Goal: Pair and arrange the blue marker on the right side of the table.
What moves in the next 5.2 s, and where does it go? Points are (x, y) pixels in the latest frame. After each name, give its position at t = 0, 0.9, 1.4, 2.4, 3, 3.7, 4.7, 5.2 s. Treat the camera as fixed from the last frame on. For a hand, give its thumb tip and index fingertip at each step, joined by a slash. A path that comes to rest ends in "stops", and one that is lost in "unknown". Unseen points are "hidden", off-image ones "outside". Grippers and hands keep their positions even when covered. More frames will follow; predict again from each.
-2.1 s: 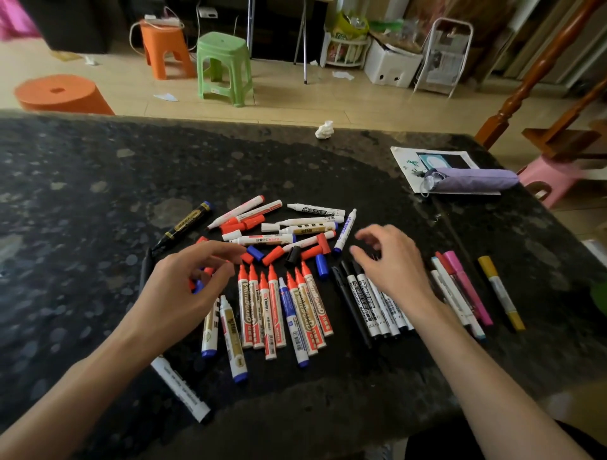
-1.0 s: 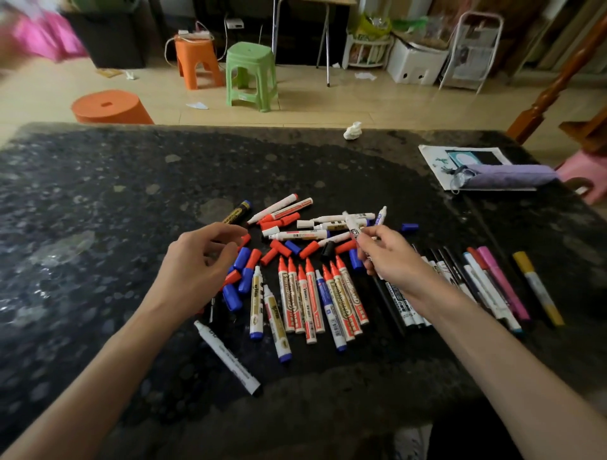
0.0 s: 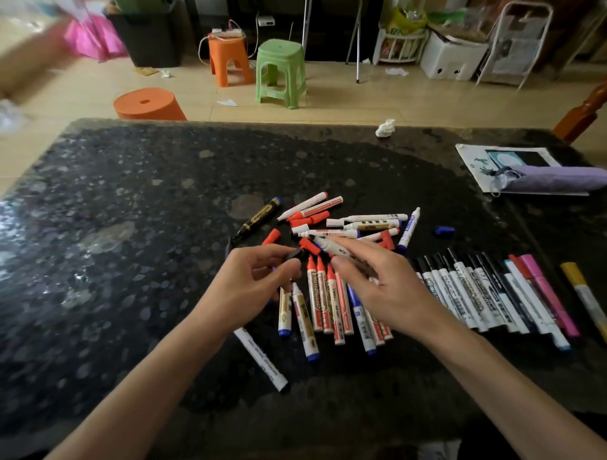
white marker with black print: (343, 254) (334, 268) hidden hidden hidden hidden hidden hidden
black marker cap: (295, 253) (301, 266) hidden hidden hidden hidden hidden hidden
left hand: (296, 261)/(303, 255) (298, 273)/(315, 258) (316, 271)/(321, 242) (304, 256)/(315, 240) (264, 244)/(278, 234) (254, 244)/(268, 234) (253, 247)/(268, 240) (211, 238)/(234, 226)
right hand: (332, 261)/(323, 233) (333, 279)/(329, 255) (376, 270)/(374, 260) (408, 270)/(414, 273) (396, 261)/(402, 264) (375, 288)/(383, 282) (353, 306)/(364, 292) (351, 293)/(362, 289)

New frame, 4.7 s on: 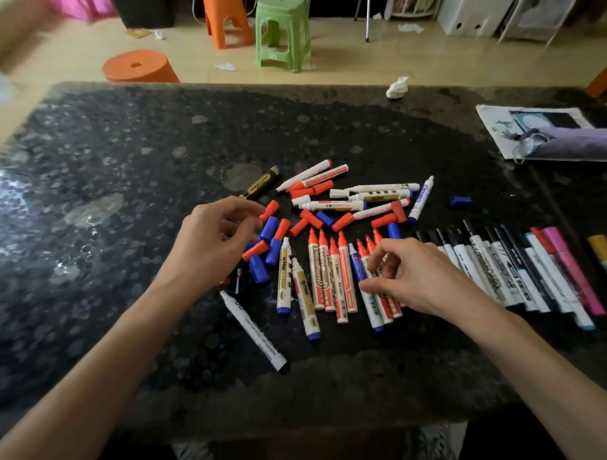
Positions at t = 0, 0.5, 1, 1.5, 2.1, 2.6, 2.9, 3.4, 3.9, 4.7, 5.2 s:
white marker with grey lettering: (253, 330) (253, 330) (253, 330) (280, 253) (324, 236) (330, 229) (331, 228) (325, 241) (330, 240) (431, 244) (484, 271)
black marker cap: (238, 282) (238, 282) (238, 282) (238, 282) (234, 228) (253, 236) (257, 235) (268, 240) (276, 240) (401, 209) (468, 229)
left hand: (248, 219)/(264, 211) (202, 210)/(227, 196) (199, 207)/(225, 193) (213, 216)/(211, 221) (246, 234)/(238, 236) (261, 245)/(260, 232) (260, 244)/(261, 233) (264, 243)/(278, 236) (272, 242)/(286, 230) (327, 248)/(335, 214) (326, 250)/(339, 230)
right hand: (358, 283)/(370, 268) (356, 269)/(368, 264) (258, 351)/(272, 335) (280, 298)/(288, 295) (349, 241)/(337, 231) (361, 227)/(342, 220) (362, 226)/(344, 218) (340, 242)/(325, 232) (346, 241)/(329, 230) (428, 254)/(432, 243) (477, 259)/(495, 250)

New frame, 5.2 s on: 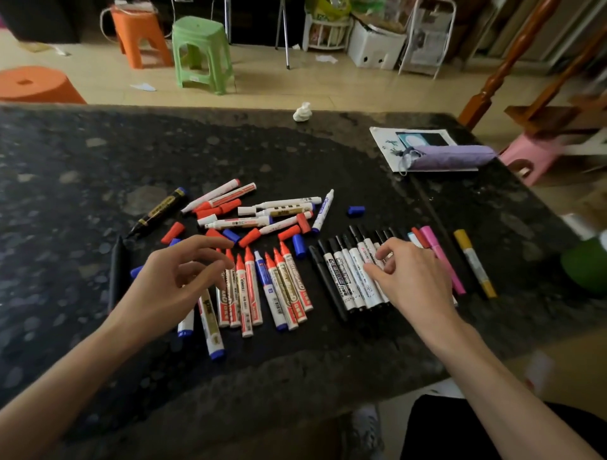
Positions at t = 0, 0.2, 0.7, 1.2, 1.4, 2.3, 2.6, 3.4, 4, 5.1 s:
black marker with red end: (117, 273) (117, 273) (117, 273) (117, 273) (117, 273) (100, 250) (114, 233) (117, 221) (160, 241) (182, 253)
dark red marker cap: (303, 223) (303, 223) (303, 223) (303, 223) (303, 223) (303, 223) (303, 223) (315, 222) (229, 228) (235, 232)
left hand: (222, 265)/(233, 245) (208, 253)/(221, 239) (175, 238)/(191, 228) (121, 244)/(137, 228) (117, 247)/(128, 234) (114, 256)/(94, 274) (112, 243)/(117, 238) (129, 228)/(131, 239) (164, 251)/(181, 234) (195, 261)/(212, 253)
right hand: (364, 259)/(379, 250) (350, 257)/(356, 250) (275, 278)/(285, 268) (261, 277)/(278, 259) (258, 273)/(271, 261) (269, 259)/(278, 248) (275, 251)/(276, 237) (296, 224)/(302, 219) (229, 239)/(221, 223) (224, 248)/(219, 234)

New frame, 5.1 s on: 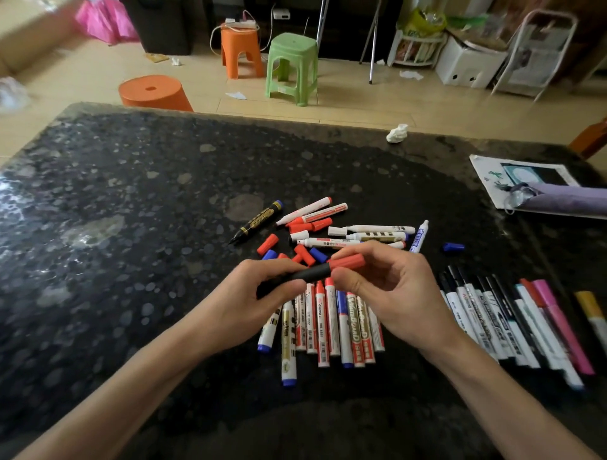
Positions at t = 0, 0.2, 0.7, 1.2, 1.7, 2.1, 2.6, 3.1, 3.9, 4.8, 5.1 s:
black marker with red end: (298, 277) (336, 292) (535, 322) (500, 354) (526, 349) (492, 342) stops
dark red marker cap: (347, 263) (370, 257) (476, 252) (418, 285) (443, 279) (438, 277) stops
white marker with blue lettering: (418, 238) (418, 238) (418, 238) (418, 238) (418, 238) (418, 238) (415, 239) (325, 240) (296, 261) (298, 262) (298, 268)
short blue marker cap: (453, 248) (453, 248) (453, 248) (453, 248) (453, 248) (453, 248) (453, 248) (453, 248) (458, 249) (363, 248) (348, 259)
left hand: (303, 285)/(318, 279) (322, 304)/(337, 271) (317, 291)/(330, 268) (311, 289)/(327, 271) (309, 286)/(325, 267) (295, 272)/(315, 258) (256, 248)/(276, 234) (289, 247)/(302, 250) (297, 259)/(306, 259) (294, 263)/(306, 262) (299, 271)/(311, 267)
right hand: (335, 277)/(332, 262) (346, 273)/(341, 262) (464, 263)/(461, 265) (404, 293)/(421, 293) (434, 279)/(448, 278) (418, 269)/(423, 260) (406, 240)/(426, 249) (322, 257)/(327, 272) (448, 251)/(442, 241) (374, 244)/(371, 241) (360, 260)/(353, 251)

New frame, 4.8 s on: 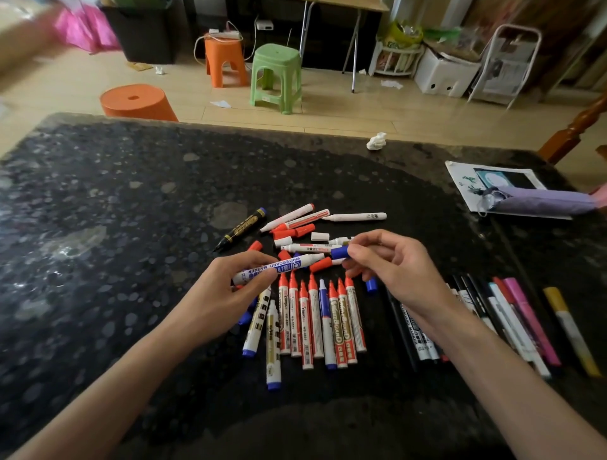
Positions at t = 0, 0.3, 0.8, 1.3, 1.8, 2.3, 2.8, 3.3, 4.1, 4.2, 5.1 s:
white marker with blue lettering: (279, 267) (279, 273) (273, 278) (291, 277) (257, 269) (276, 276) (272, 286) (271, 287) (268, 286) (267, 287) (248, 260)
short blue marker cap: (340, 252) (326, 263) (321, 273) (334, 261) (382, 241) (372, 298) stops
long blue marker cap: (372, 284) (372, 284) (372, 284) (372, 284) (372, 284) (370, 280) (349, 278) (334, 283) (327, 279) (321, 279) (372, 258)
left hand: (276, 269)/(287, 267) (280, 276)/(292, 271) (266, 276)/(283, 270) (285, 283)/(300, 283) (248, 261)/(257, 290) (269, 276)/(261, 307) (276, 288)/(285, 296) (276, 286)/(286, 293) (275, 286)/(286, 290) (277, 289)/(288, 288) (237, 258)/(245, 279)
right hand: (352, 248)/(349, 245) (339, 264)/(331, 255) (329, 277)/(322, 265) (329, 264)/(324, 257) (371, 246)/(368, 241) (370, 272)/(377, 273) (348, 283)/(350, 274) (335, 294)/(319, 272) (332, 284)/(329, 270) (326, 290)/(316, 272) (363, 265)/(357, 255)

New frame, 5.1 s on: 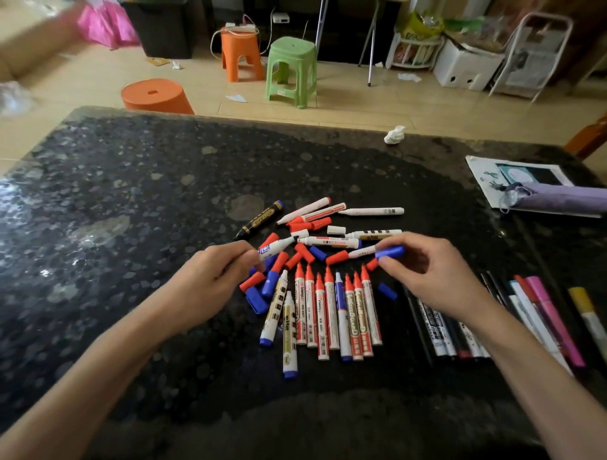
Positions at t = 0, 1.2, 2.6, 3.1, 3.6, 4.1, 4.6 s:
white marker with blue lettering: (267, 250) (274, 271) (287, 281) (303, 278) (421, 291) (442, 321) (421, 344)
short blue marker cap: (387, 291) (371, 263) (329, 278) (341, 262) (413, 238) (434, 282) hidden
long blue marker cap: (390, 252) (329, 262) stops
left hand: (256, 248)/(264, 269) (278, 273)/(282, 268) (292, 282)/(303, 273) (307, 278)/(318, 285) (340, 277)/(350, 260) (355, 282)/(371, 271) (295, 263)/(312, 258)
right hand: (380, 259)/(375, 248) (367, 271)/(367, 259) (332, 281)/(322, 266) (337, 269)/(331, 257) (412, 256)/(403, 249) (424, 290)/(443, 297) (383, 285)/(388, 284)

